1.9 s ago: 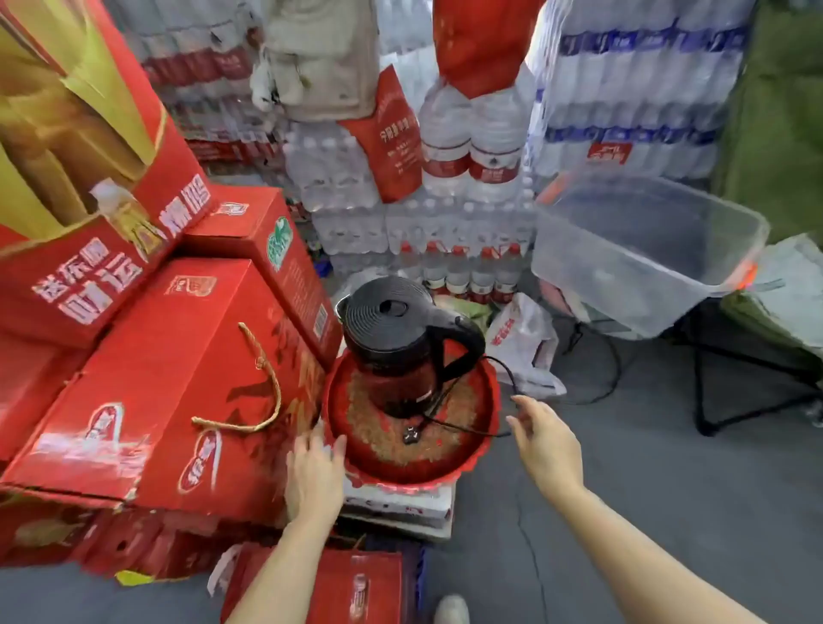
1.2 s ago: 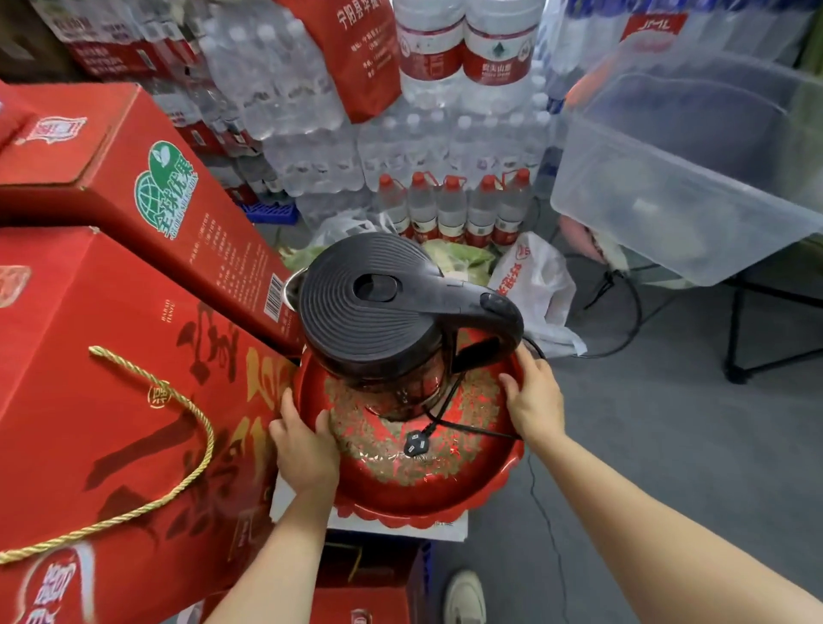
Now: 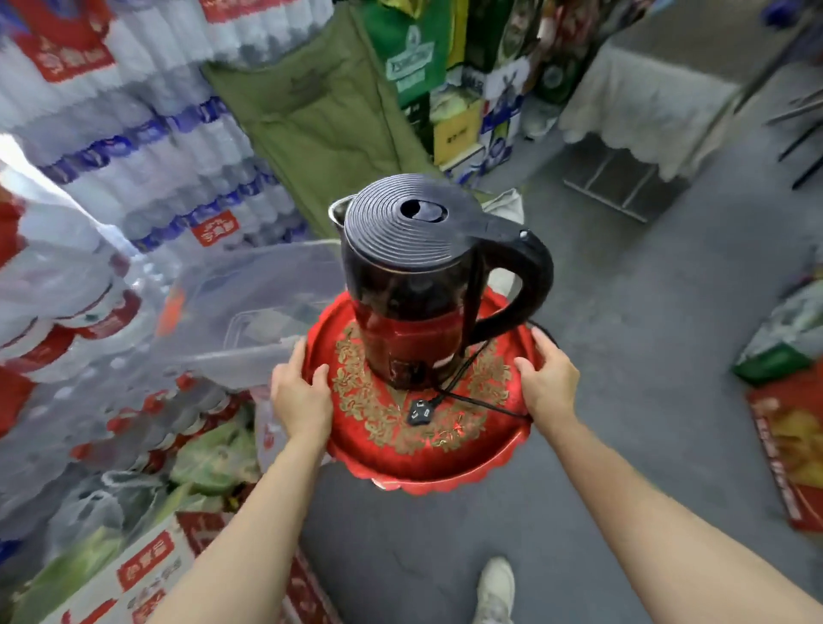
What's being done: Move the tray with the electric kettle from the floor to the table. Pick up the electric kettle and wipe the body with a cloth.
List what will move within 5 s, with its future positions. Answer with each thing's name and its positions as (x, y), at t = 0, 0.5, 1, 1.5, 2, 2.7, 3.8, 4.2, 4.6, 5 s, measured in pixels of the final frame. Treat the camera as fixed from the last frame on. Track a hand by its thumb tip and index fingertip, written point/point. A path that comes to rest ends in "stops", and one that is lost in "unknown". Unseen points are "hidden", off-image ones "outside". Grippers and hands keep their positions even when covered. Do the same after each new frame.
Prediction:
red round tray with gold pattern: (422, 389) (583, 249) (680, 140) (782, 58) outside outside (715, 5) (718, 9) outside outside
red and black electric kettle: (411, 280) (619, 138) (733, 41) outside outside outside outside outside outside outside
black kettle base with power cord: (419, 383) (574, 255) (665, 154) (759, 81) (810, 19) outside (698, 23) (698, 30) (716, 7) (716, 7)
left hand: (326, 367)/(302, 342) (496, 219)/(480, 197) (600, 116)/(590, 97) (698, 49)/(690, 35) outside outside (659, 17)/(646, 12) (656, 26)/(645, 20) outside outside
right hand: (517, 362)/(530, 333) (678, 256)/(693, 235) (763, 165)/(783, 151) outside outside outside (740, 9)/(743, 4) (742, 15)/(747, 9) (746, 11)/(747, 7) unknown

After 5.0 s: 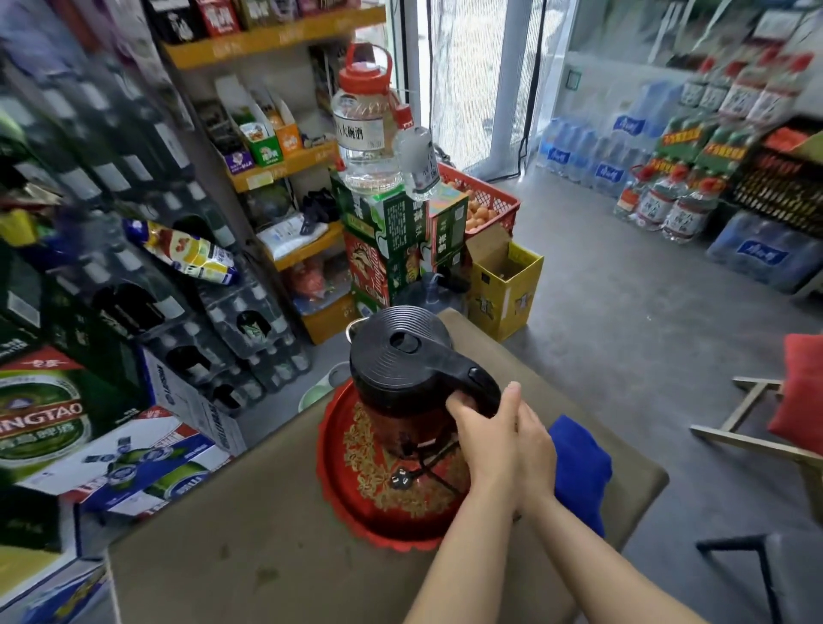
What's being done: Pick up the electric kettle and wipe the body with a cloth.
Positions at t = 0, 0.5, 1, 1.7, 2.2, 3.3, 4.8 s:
red and black electric kettle: (406, 380) (389, 404) (387, 407) (388, 438) (370, 456) hidden hidden
blue cloth: (579, 472) (579, 472) (579, 472) (576, 441) (295, 391) outside hidden
left hand: (514, 386)/(477, 385) (375, 405)/(374, 416) (342, 335)/(326, 331) (285, 393)/(273, 396) (188, 425)/(168, 400) unknown

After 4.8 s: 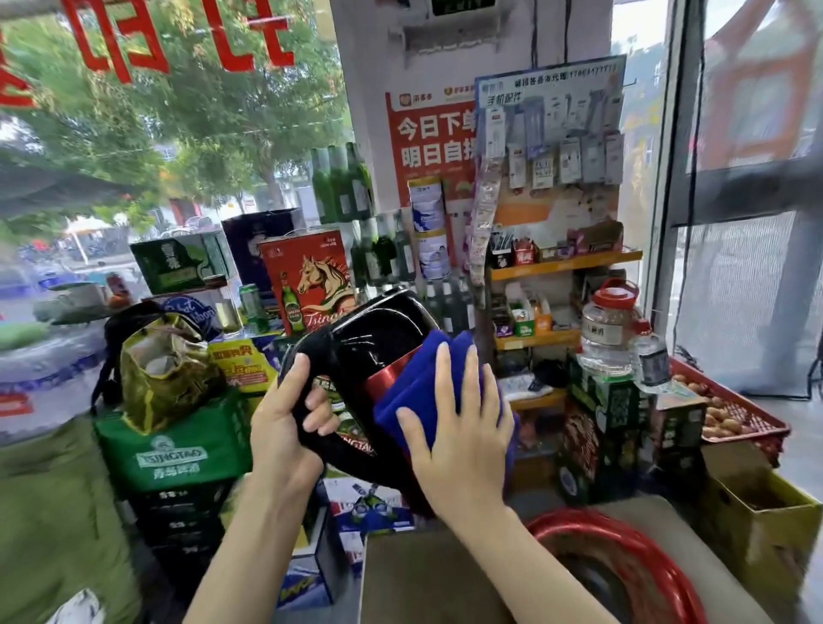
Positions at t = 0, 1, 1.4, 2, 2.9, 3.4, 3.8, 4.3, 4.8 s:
red and black electric kettle: (405, 392) (392, 380) (401, 404) (413, 490) (442, 559) (439, 564) (434, 558) (422, 517) (413, 465)
blue cloth: (440, 392) (412, 400) (431, 357) (456, 549) outside outside (332, 616) (402, 576) (372, 482)
left hand: (307, 359)/(307, 369) (323, 336)/(322, 342) (318, 359)/(318, 363) (369, 458)/(358, 454) (501, 605)/(456, 565) outside outside outside/(449, 576) (445, 505)/(431, 453)
right hand: (402, 405)/(440, 352) (400, 446)/(402, 399) (428, 321)/(417, 339) (483, 517)/(478, 525) outside outside (461, 579)/(484, 538) (462, 476)/(477, 452) (467, 425)/(485, 399)

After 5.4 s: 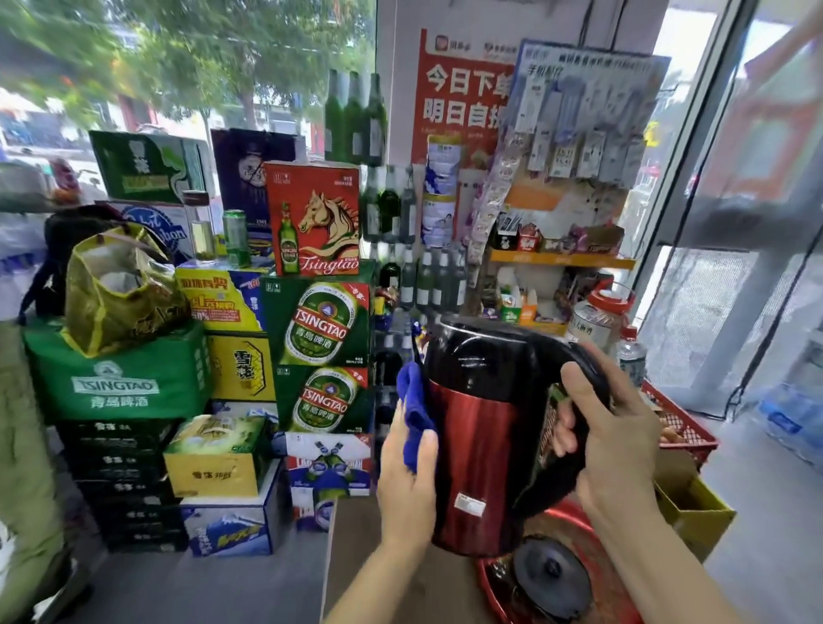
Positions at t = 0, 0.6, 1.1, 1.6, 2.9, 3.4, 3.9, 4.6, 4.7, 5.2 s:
red and black electric kettle: (478, 431) (471, 404) (463, 353) (453, 367) (409, 444) (405, 379) (405, 367) (434, 427) (444, 438) (445, 458)
blue cloth: (414, 412) (404, 370) (458, 466) (385, 406) hidden hidden (357, 459) (393, 324) (418, 334) (394, 373)
left hand: (432, 431)/(420, 400) (417, 354)/(450, 361) (400, 429)/(428, 415) (442, 394)/(420, 349) unknown
right hand: (563, 368)/(581, 334) (608, 327)/(601, 289) (592, 309)/(599, 299) (560, 311)/(577, 279) (574, 320)/(553, 289) (521, 319)/(536, 292) (487, 348)/(516, 307) (482, 393)/(513, 342) (472, 397)/(510, 346) (514, 414)/(536, 378)

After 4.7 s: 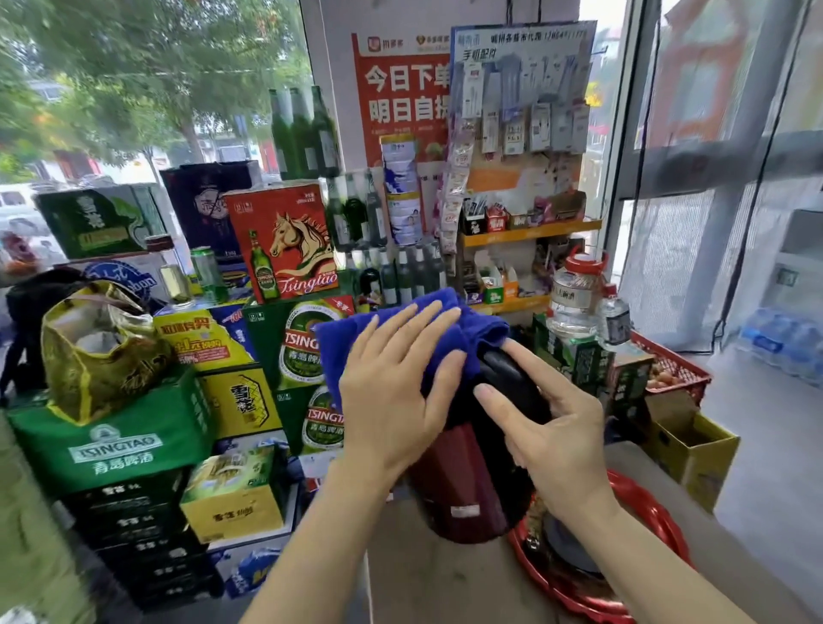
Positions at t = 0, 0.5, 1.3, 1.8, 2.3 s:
red and black electric kettle: (457, 431) (461, 450) (463, 416) (461, 400) (470, 427)
blue cloth: (411, 337) (395, 378) (434, 469) (403, 446) (470, 543)
left hand: (456, 342)/(452, 304) (392, 356)/(414, 364) (457, 501)/(443, 455) (399, 418)/(436, 417) (459, 528)/(478, 519)
right hand: (475, 387)/(501, 331) (517, 393)/(531, 356) (529, 374)/(549, 348) (545, 351)/(563, 330) (507, 394)/(531, 378)

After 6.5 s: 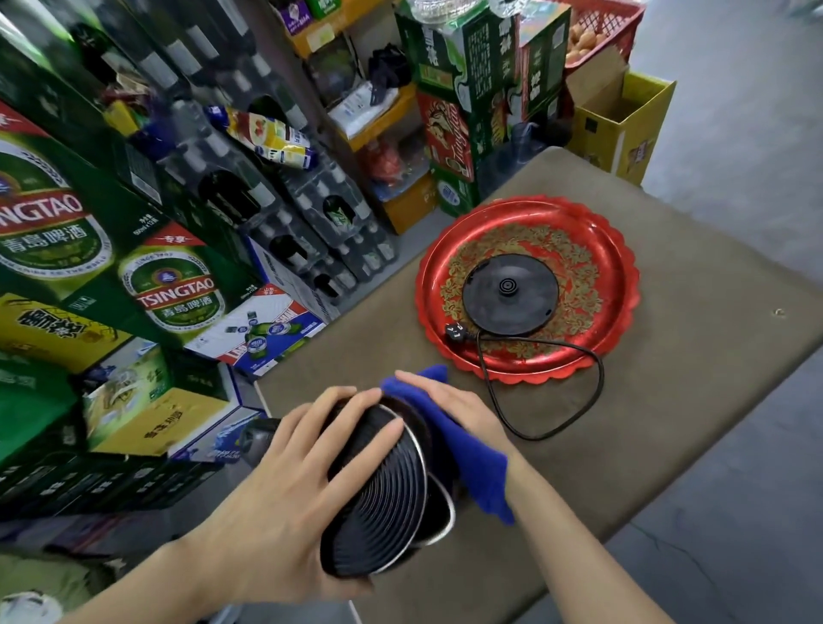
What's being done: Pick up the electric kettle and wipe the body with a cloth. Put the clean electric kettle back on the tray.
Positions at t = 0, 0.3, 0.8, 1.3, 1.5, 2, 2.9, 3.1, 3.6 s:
red and black electric kettle: (386, 482) (377, 497) (371, 468) (353, 458) (357, 445) (415, 489) (413, 439) (437, 360) (520, 216)
blue cloth: (457, 437) (409, 411) (454, 483) (403, 535) (437, 515) (529, 524) (726, 383) stops
left hand: (390, 573)/(396, 416) (386, 547)/(398, 437) (374, 544)/(392, 382) (374, 435)/(309, 348) (399, 406)/(312, 359) (439, 492)/(376, 381) (375, 503)/(364, 513) (384, 425)/(371, 433) (456, 230)/(446, 235)
right hand: (416, 377)/(395, 365) (351, 395)/(367, 414) (453, 434)/(441, 446) (377, 547)/(410, 485) (386, 516)/(434, 464) (548, 487)/(552, 469) (570, 388)/(599, 310) (525, 367)/(525, 283) (535, 237)/(564, 144)

